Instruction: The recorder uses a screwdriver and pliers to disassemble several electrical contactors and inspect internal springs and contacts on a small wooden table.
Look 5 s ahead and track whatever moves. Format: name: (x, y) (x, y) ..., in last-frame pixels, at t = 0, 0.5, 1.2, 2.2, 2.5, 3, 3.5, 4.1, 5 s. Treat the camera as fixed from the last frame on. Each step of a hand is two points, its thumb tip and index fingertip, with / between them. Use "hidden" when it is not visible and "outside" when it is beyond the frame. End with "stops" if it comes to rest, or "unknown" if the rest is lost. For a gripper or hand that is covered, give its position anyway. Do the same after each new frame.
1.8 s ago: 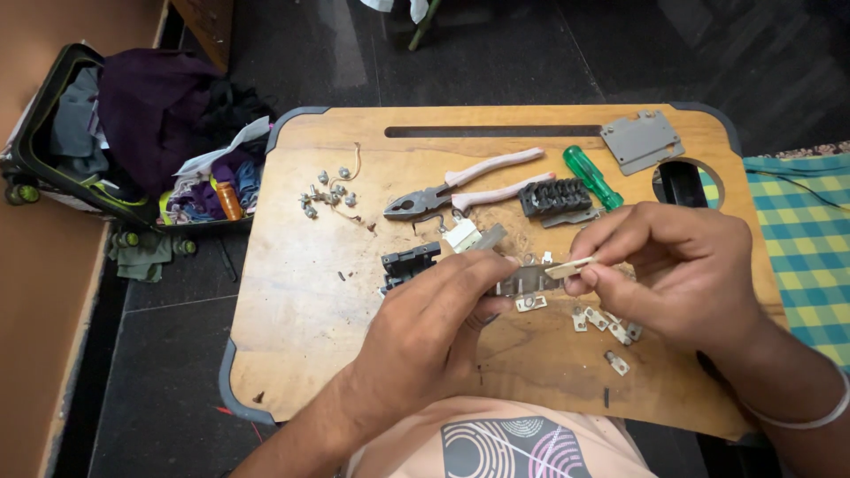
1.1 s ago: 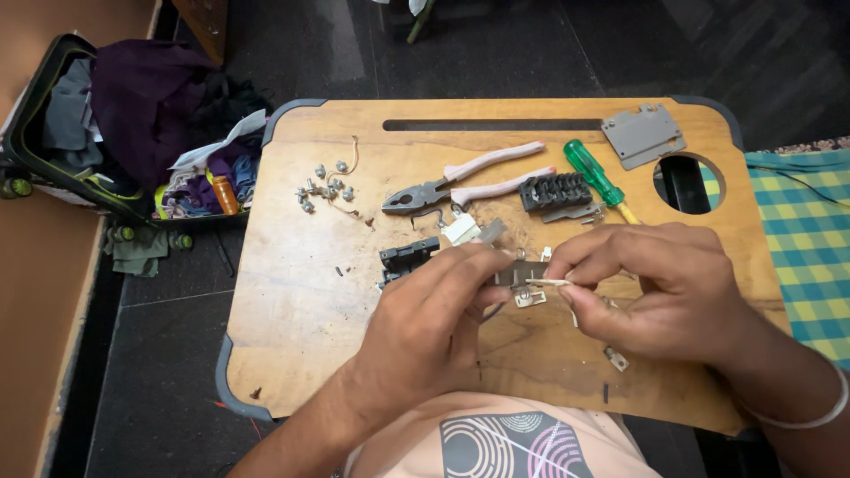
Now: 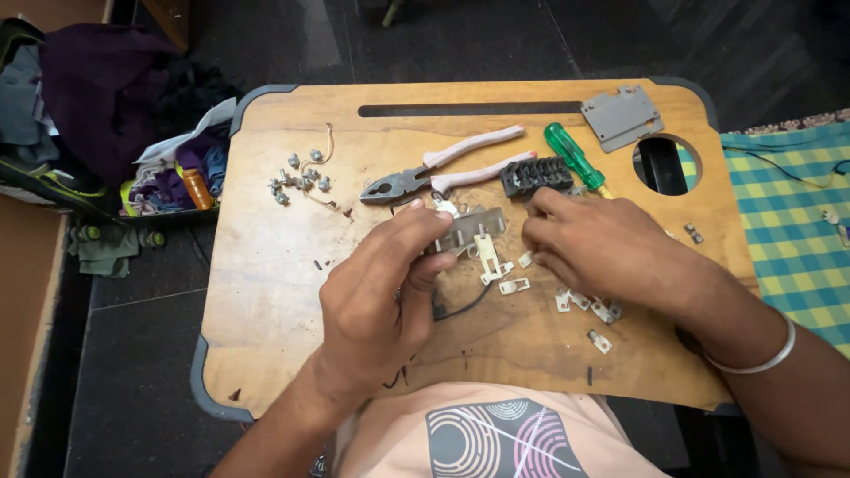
grey metal contact carrier plate: (471, 228) (487, 237) (498, 247) (478, 227) (472, 232) (507, 256) (510, 257) (449, 211) (475, 236)
white slotted plastic strip: (487, 255) (501, 269) (504, 280) (487, 260) (485, 261) (518, 288) (520, 294) (464, 232) (495, 256)
long white slotted plastic strip: (526, 259) (535, 228) (519, 248) (497, 261) (496, 258) (526, 286) (521, 293) (470, 230) (470, 261)
short white slotted plastic strip: (514, 285) (514, 285) (514, 285) hidden hidden (525, 266) (510, 278) (450, 239) (471, 260)
white slotted plastic strip: (498, 272) (498, 272) (498, 272) (498, 272) (498, 272) (498, 272) (498, 272) (498, 272) (537, 230)
left hand: (439, 245)/(438, 217) (462, 260)/(460, 234) (477, 273)/(472, 242) (447, 254)/(448, 230) (443, 255)/(442, 228) (481, 283)/(485, 252) (477, 287)/(494, 256) (436, 245)/(433, 215) (468, 265)/(452, 230)
right hand: (535, 259)/(532, 240) (554, 231)/(560, 223) (535, 265)/(548, 257) (522, 298)/(514, 273) (531, 291)/(532, 274) (549, 260)/(545, 251) (536, 271)/(529, 260) (519, 255)/(515, 242) (561, 230)/(565, 216)

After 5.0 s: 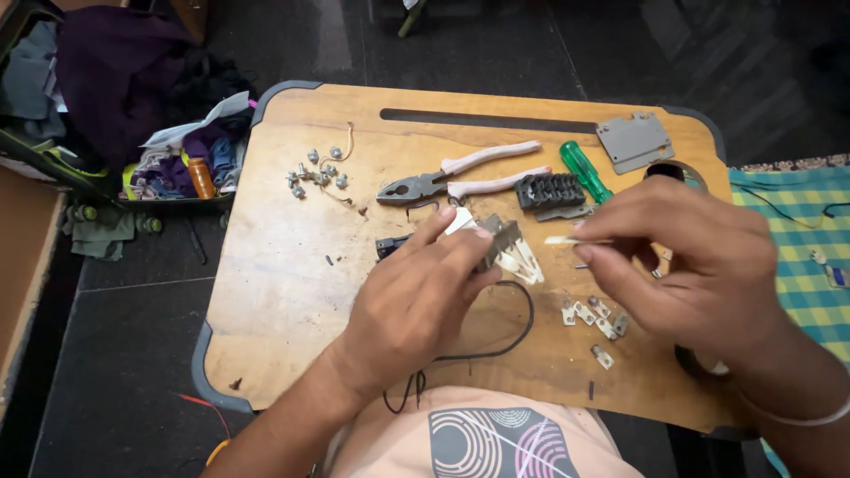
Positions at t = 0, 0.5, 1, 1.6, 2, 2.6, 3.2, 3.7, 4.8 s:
grey metal contact carrier plate: (501, 242) (501, 248) (497, 255) (509, 257) (523, 247) (529, 240) (532, 240) (535, 241) (527, 250)
white slotted plastic strip: (519, 263) (525, 270) (531, 278) (545, 279) (536, 271) (541, 261) (540, 263) (540, 262) (531, 271)
long white slotted plastic strip: (530, 259) (539, 265) (548, 273) (574, 275) (564, 273) (568, 260) (564, 264) (564, 265) (551, 276)
white slotted plastic strip: (560, 240) (505, 275) (498, 298) (485, 298) (481, 271) (490, 259) (495, 258) (498, 257) (492, 261)
small metal coil spring: hidden hidden hidden hidden (406, 289) hidden hidden hidden (377, 227)
left hand: (491, 270)/(481, 234) (492, 281)/(489, 247) (490, 292)/(470, 260) (473, 306)/(461, 252) (405, 373)/(375, 240) (390, 320)/(421, 290) (385, 308)/(400, 294) (369, 314)/(390, 295) (360, 231)/(359, 217)
right hand: (581, 243)/(587, 229) (524, 283)/(516, 260) (581, 219)/(571, 190) (519, 298)/(513, 246) (520, 274)/(526, 231) (535, 255)/(536, 225) (537, 255)/(537, 229) (545, 252)/(541, 231) (535, 262)/(534, 242)

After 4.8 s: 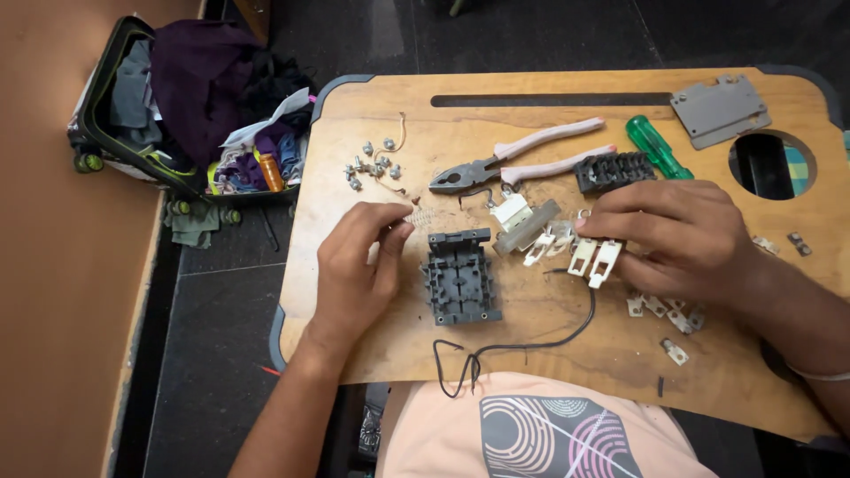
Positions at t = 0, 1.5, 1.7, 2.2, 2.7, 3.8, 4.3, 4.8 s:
grey metal contact carrier plate: (578, 236) (572, 244) (572, 247) (569, 244) (572, 244) (601, 216) (617, 213) (611, 215)
black contactor housing with wire: (460, 279) (460, 279) (460, 279) (460, 279) (462, 279) (487, 308) stops
white slotted plastic strip: (582, 258) (572, 266) (572, 268) (568, 267) (571, 265) (592, 244) stops
long white slotted plastic strip: (604, 263) (590, 277) (591, 279) (586, 276) (589, 274) (610, 260) (607, 258) (599, 258)
short white slotted plastic strip: (559, 243) (554, 251) (553, 253) (551, 251) (552, 248) (575, 224) stops
white slotted plastic strip: (539, 248) (534, 251) (534, 253) (532, 250) (533, 249) (552, 218) (560, 209) (556, 209)
small metal coil spring: (421, 216) (422, 232) (423, 234) hidden hidden (418, 238) stops
left hand: (404, 221)/(402, 207) (419, 246)/(415, 239) (420, 247)/(413, 237) (444, 362)/(418, 217) (452, 344)/(438, 230) (489, 368)/(475, 253) (480, 371)/(460, 255) (478, 371)/(460, 253)
right hand: (587, 248)/(585, 228) (579, 272)/(580, 247) (580, 273)/(581, 248) (578, 270)/(579, 244) (581, 266)/(580, 242) (597, 235)/(609, 216) (594, 239)/(667, 214) (595, 240)/(657, 218)

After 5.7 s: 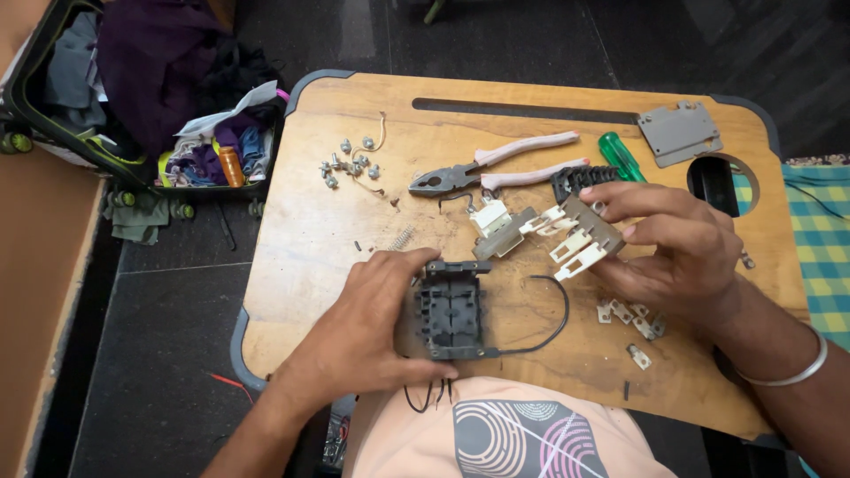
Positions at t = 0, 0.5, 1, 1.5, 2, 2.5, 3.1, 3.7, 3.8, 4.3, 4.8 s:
grey metal contact carrier plate: (591, 226) (590, 221) (587, 233) (565, 233) (541, 247) (533, 248) (524, 256) (507, 265) (505, 267) (466, 294) (457, 313)
black contactor housing with wire: (452, 312) (448, 319) (448, 319) (448, 319) (448, 319) (448, 319) (448, 319) (448, 319) (448, 319) (423, 323) (425, 320)
long white slotted plastic strip: (580, 262) (574, 246) (562, 261) (541, 261) (515, 274) (504, 276) (495, 283) (477, 293) (475, 295) (449, 323) (447, 332)
white slotted plastic strip: (542, 220) (543, 230) (544, 237) (538, 244) hidden hidden hidden hidden hidden hidden hidden
left hand: (453, 379)/(432, 249) (464, 409)/(447, 239) (493, 388)/(476, 227) (453, 400)/(428, 241) (546, 317)/(515, 222) (528, 283)/(525, 252) (524, 293)/(524, 273) (523, 317)/(503, 272) (518, 324)/(500, 260) (433, 397)/(416, 237) (454, 374)/(431, 237)
right hand: (566, 250)/(630, 225) (581, 240)/(630, 204) (572, 245)/(620, 220) (569, 245)/(605, 210) (544, 256)/(578, 221) (539, 267)/(564, 222) (537, 280)/(550, 235) (529, 282)/(521, 235) (527, 281)/(519, 238) (494, 297)/(466, 273) (480, 304)/(469, 293)

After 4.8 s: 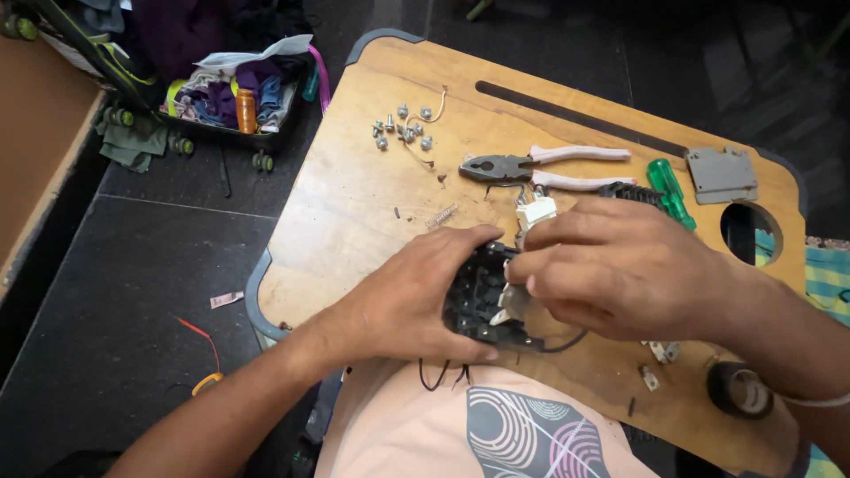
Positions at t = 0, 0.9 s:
grey metal contact carrier plate: (515, 300) (646, 337)
black contactor housing with wire: (486, 299) (580, 332)
long white slotted plastic strip: (501, 316) (619, 378)
left hand: (485, 361)/(489, 224) (595, 413)/(588, 263)
right hand: (536, 297)/(537, 282) (695, 377)/(663, 350)

